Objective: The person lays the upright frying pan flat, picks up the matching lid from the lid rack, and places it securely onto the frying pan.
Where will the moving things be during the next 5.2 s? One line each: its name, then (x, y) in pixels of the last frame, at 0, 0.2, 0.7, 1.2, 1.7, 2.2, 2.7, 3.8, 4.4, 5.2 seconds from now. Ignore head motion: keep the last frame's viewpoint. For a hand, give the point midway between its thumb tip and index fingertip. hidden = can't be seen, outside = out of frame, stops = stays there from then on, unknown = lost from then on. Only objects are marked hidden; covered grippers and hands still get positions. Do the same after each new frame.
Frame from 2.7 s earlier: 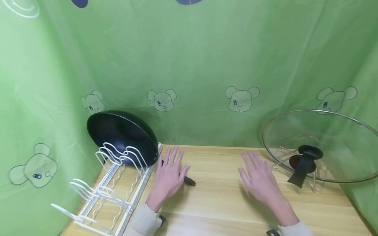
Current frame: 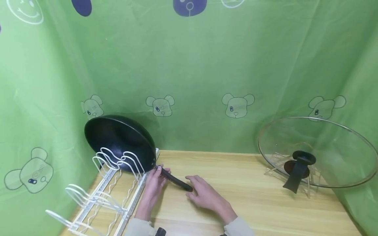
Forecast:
black frying pan: (120, 144) (120, 144) (120, 143) (121, 143) (121, 143) (120, 143) (121, 143) (119, 137) (120, 131) (125, 125)
left hand: (171, 165) (171, 164) (170, 161) (170, 160) (170, 161) (170, 161) (171, 161) (171, 158) (177, 157) (184, 159)
right hand: (195, 184) (194, 184) (190, 183) (188, 185) (186, 186) (184, 186) (185, 185) (187, 183) (190, 182) (194, 186)

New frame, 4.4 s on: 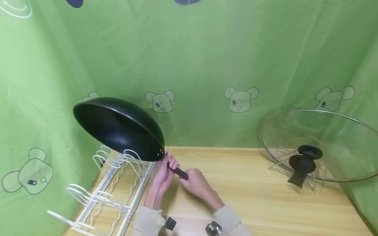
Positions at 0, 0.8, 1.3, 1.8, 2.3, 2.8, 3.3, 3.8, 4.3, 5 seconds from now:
black frying pan: (120, 129) (124, 123) (133, 121) (148, 121) (161, 121) (169, 121) (190, 123) (196, 125) (198, 127) (208, 127)
left hand: (179, 154) (186, 157) (193, 165) (200, 170) (204, 173) (206, 174) (211, 180) (216, 183) (216, 185) (220, 186)
right hand: (193, 180) (197, 183) (199, 189) (202, 197) (203, 199) (203, 201) (199, 209) (206, 216) (204, 221) (207, 224)

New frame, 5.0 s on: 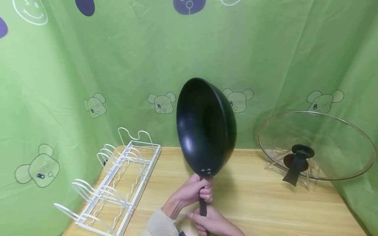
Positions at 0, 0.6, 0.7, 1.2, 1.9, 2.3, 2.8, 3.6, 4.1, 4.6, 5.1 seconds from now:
black frying pan: (206, 127) (206, 129) (205, 130) (207, 134) (205, 138) (204, 143) (203, 151) (209, 162) (212, 164) (213, 164) (216, 164)
left hand: (218, 182) (222, 185) (222, 186) (225, 189) (223, 193) (220, 196) (214, 206) (211, 216) (209, 217) (206, 214) (202, 208)
right hand: (205, 219) (211, 221) (212, 222) (213, 224) (207, 227) (214, 230) (244, 186) (252, 144) (252, 141) (255, 143) (259, 147)

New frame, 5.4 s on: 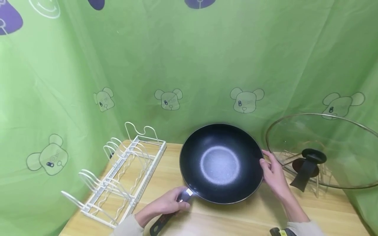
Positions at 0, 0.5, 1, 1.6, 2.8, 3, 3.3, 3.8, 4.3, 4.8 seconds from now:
left hand: (199, 201) (193, 188) (190, 180) (188, 173) (189, 169) (188, 169) (188, 169) (188, 168) (213, 165) (246, 167)
right hand: (269, 153) (272, 161) (272, 168) (271, 176) (270, 177) (270, 177) (270, 176) (273, 175) (298, 175) (317, 174)

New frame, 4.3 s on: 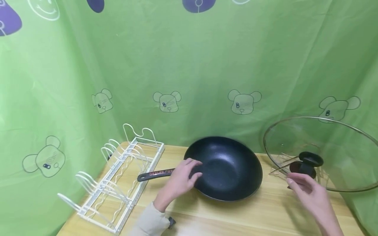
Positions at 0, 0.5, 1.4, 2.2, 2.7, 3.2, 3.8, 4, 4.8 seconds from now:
glass lid with black handle: (321, 153) (321, 153) (321, 153) (322, 153) (323, 153) (325, 153) (325, 153) (328, 151) (340, 134)
left hand: (211, 168) (244, 169) (282, 163) (291, 164) (294, 166) stops
right hand: (295, 177) (314, 176) (312, 177) (306, 175) (305, 169) (305, 170) (306, 171) (309, 170) (323, 161)

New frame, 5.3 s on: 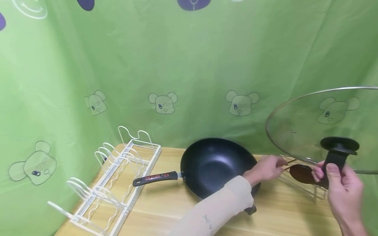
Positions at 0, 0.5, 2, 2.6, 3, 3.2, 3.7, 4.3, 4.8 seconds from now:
glass lid with black handle: (341, 131) (337, 126) (313, 128) (309, 129) (301, 130) (293, 133) (280, 138) (262, 143) (249, 147)
left hand: (293, 165) (277, 163) (183, 166) (179, 174) stops
right hand: (329, 163) (333, 161) (326, 160) (323, 161) (322, 162) (319, 160) (312, 157) (297, 152) (278, 140)

